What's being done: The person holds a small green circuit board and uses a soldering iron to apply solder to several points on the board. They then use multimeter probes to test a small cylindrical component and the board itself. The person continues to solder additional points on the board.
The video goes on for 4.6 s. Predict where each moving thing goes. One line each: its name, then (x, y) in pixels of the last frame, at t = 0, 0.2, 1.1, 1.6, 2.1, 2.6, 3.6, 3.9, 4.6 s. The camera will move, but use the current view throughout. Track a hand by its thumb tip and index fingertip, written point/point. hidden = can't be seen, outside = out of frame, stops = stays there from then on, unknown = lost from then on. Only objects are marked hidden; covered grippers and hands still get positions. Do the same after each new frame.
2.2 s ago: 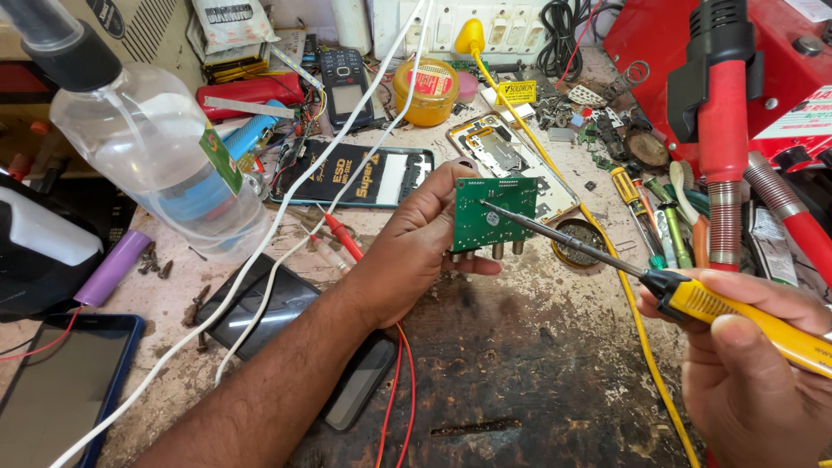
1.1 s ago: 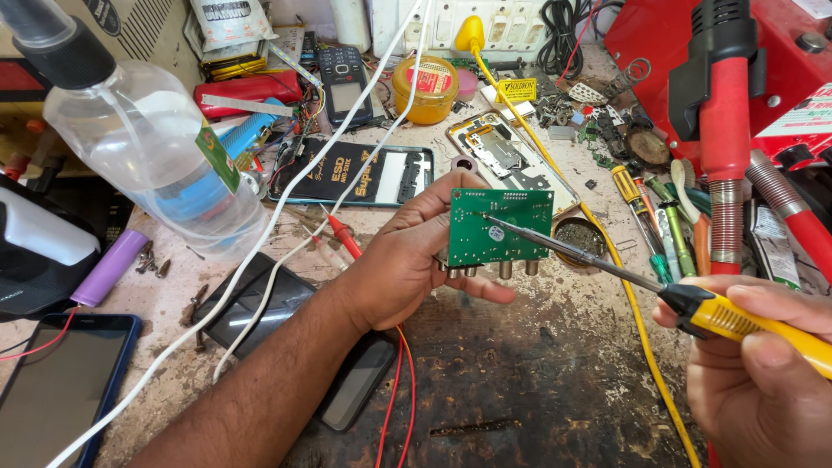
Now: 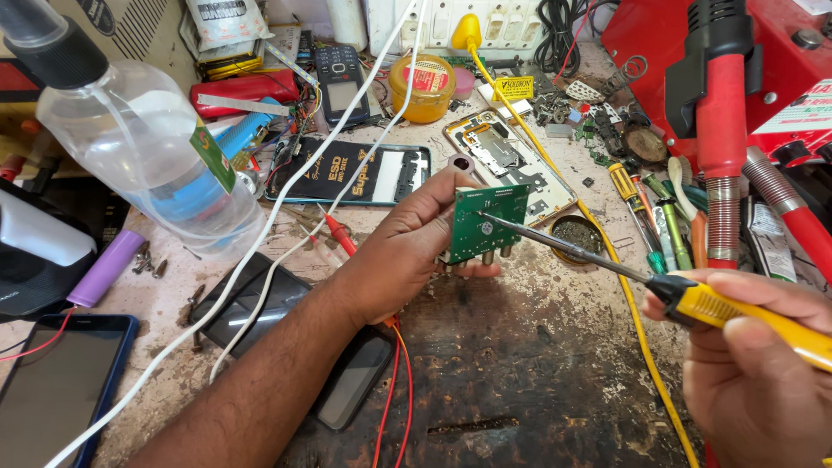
small green circuit board: (489, 224) (483, 218) (489, 215) (502, 227) (510, 232) (507, 231) (513, 227) (511, 225) (509, 221)
yellow-handled soldering iron: (676, 294) (750, 285) (719, 301) (725, 324) (714, 323) (720, 323) (702, 351) (700, 353) (697, 367)
left hand: (473, 207)/(493, 207) (465, 203)/(487, 202) (479, 202)/(496, 207) (473, 205)/(491, 199) (479, 211)/(498, 207) (479, 213)/(502, 199) (474, 212)/(510, 182) (480, 213)/(503, 195) (476, 202)/(503, 198)
right hand: (765, 329)/(734, 304) (825, 320)/(783, 304) (801, 318)/(769, 315) (816, 374)/(776, 338) (810, 376)/(774, 343) (813, 379)/(769, 339) (816, 409)/(775, 362) (817, 414)/(776, 366) outside/(802, 376)

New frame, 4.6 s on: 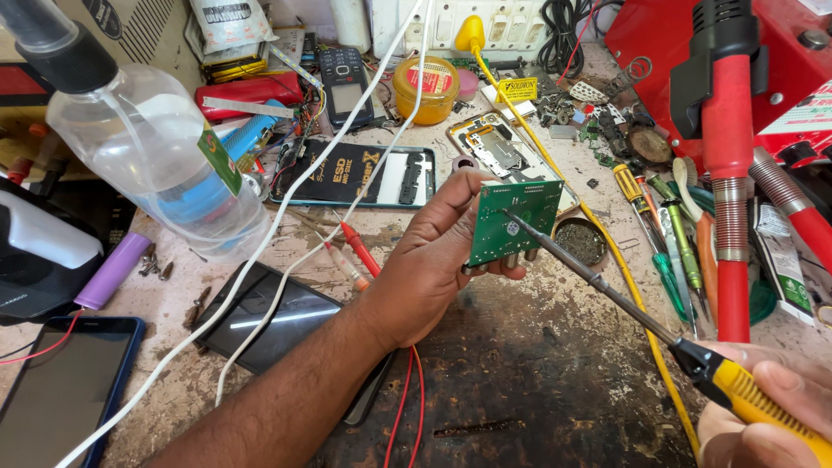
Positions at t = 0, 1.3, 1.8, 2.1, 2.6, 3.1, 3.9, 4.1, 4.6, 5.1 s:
yellow-handled soldering iron: (702, 367) (700, 350) (701, 358) (681, 370) (675, 374) (673, 363) (727, 328) (718, 330) (708, 337) (695, 353)
right hand: outside/(807, 375) (800, 403)/(771, 365) (800, 405)/(774, 367) (798, 407)/(776, 372) (789, 409)/(770, 373) (794, 397)/(777, 364) (807, 371)/(779, 342) (800, 379)/(778, 345) (795, 387)/(776, 357) (788, 386)/(769, 356)

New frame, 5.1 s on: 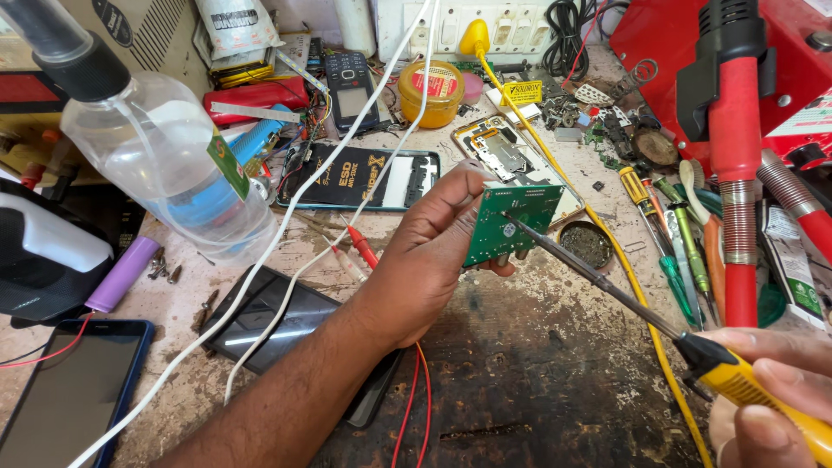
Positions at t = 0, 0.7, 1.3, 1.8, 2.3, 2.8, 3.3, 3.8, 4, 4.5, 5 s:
small green circuit board: (512, 224) (516, 221) (519, 225) (516, 228) (519, 236) (512, 230) (513, 234) (513, 232) (518, 218) (524, 188) (525, 200)
yellow-handled soldering iron: (703, 358) (727, 330) (727, 349) (718, 353) (718, 362) (707, 353) (724, 347) (721, 343) (738, 335) (735, 320) (710, 363)
right hand: (799, 392)/(779, 361) (808, 374)/(787, 345) (769, 357)/(738, 328) (783, 404)/(766, 359) (790, 409)/(772, 368) (793, 405)/(774, 369) (816, 390)/(787, 359) (808, 387)/(781, 355) (822, 375)/(787, 339) (816, 361)/(790, 334) (797, 416)/(776, 395)

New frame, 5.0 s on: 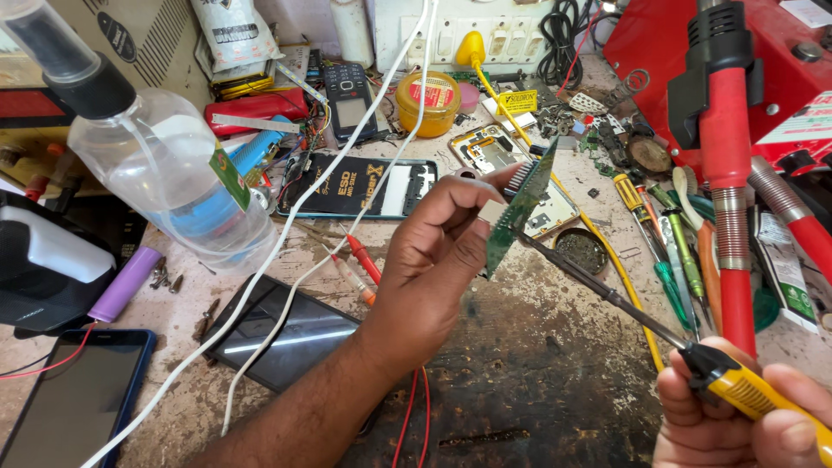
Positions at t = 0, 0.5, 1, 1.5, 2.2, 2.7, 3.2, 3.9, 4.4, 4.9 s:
small green circuit board: (520, 208) (515, 208) (515, 203) (518, 204) (528, 222) (526, 227) (524, 224) (519, 222) stops
yellow-handled soldering iron: (707, 367) (671, 362) (667, 367) (668, 365) (677, 359) (673, 360) (670, 361) (675, 363) (679, 367) (674, 363)
left hand: (489, 225)/(503, 208) (485, 223)/(495, 191) (487, 225)/(494, 199) (492, 223)/(500, 195) (493, 223)/(520, 199) (486, 222)/(513, 199) (489, 232)/(503, 209) (497, 234)/(509, 212) (493, 229)/(512, 216) (481, 229)/(504, 208)
right hand: (794, 418)/(774, 398) (757, 420)/(730, 399) (745, 416)/(725, 398) (737, 409)/(725, 400) (744, 411)/(732, 396) (738, 406)/(727, 391) (745, 411)/(729, 399) (747, 418)/(730, 398) (754, 424)/(734, 404) (753, 420)/(733, 394)

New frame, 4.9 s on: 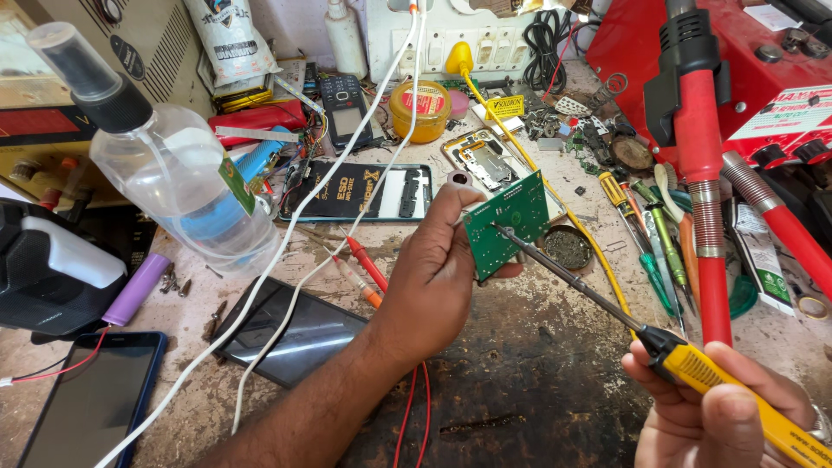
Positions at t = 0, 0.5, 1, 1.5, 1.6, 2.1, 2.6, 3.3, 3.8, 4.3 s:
yellow-handled soldering iron: (660, 348) (657, 345) (654, 344) (650, 348) (650, 349) (630, 372) (634, 369) (626, 367) (628, 353) (628, 356)
left hand: (473, 228)/(494, 208) (466, 215)/(497, 208) (465, 210)/(489, 206) (468, 212)/(497, 211) (468, 213)/(496, 207) (470, 214)/(500, 214) (479, 221)/(495, 222) (469, 210)/(492, 215) (459, 206)/(489, 207) (457, 206)/(484, 199)
right hand: (734, 397)/(716, 376) (734, 387)/(709, 370) (730, 389)/(709, 372) (721, 400)/(707, 379) (722, 405)/(708, 378) (672, 428)/(676, 381) (695, 433)/(684, 394) (689, 412)/(670, 373) (688, 393)/(669, 355) unknown

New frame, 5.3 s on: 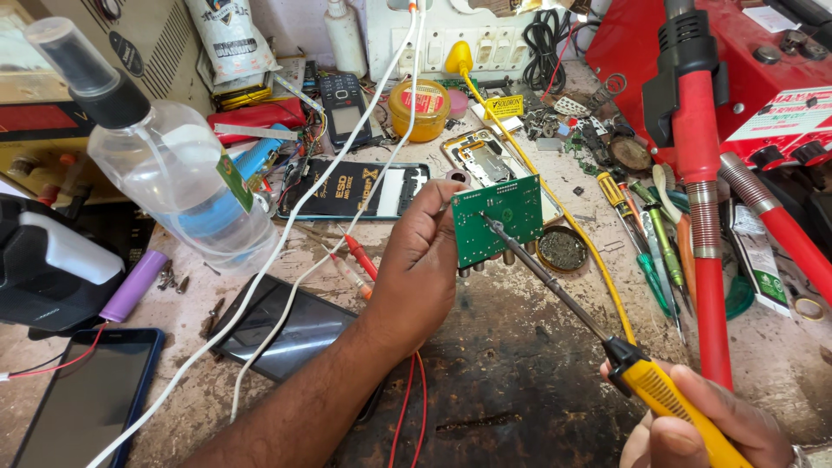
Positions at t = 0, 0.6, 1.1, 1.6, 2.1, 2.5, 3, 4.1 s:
yellow-handled soldering iron: (625, 360) (613, 352) (603, 347) (633, 351) (627, 348) (612, 349) (622, 348) (624, 356)
left hand: (463, 208)/(484, 203) (457, 204)/(479, 197) (455, 205)/(475, 194) (451, 196)/(479, 192) (465, 206)/(490, 205) (453, 201)/(479, 201) (455, 210)/(471, 206) (457, 209)/(472, 203)
right hand: (684, 425)/(666, 386) (653, 410)/(671, 369) (634, 391)/(653, 370) (687, 385)/(677, 353) (691, 404)/(679, 383) (677, 400)/(674, 383) (694, 393)/(678, 377) (687, 402)/(678, 369)

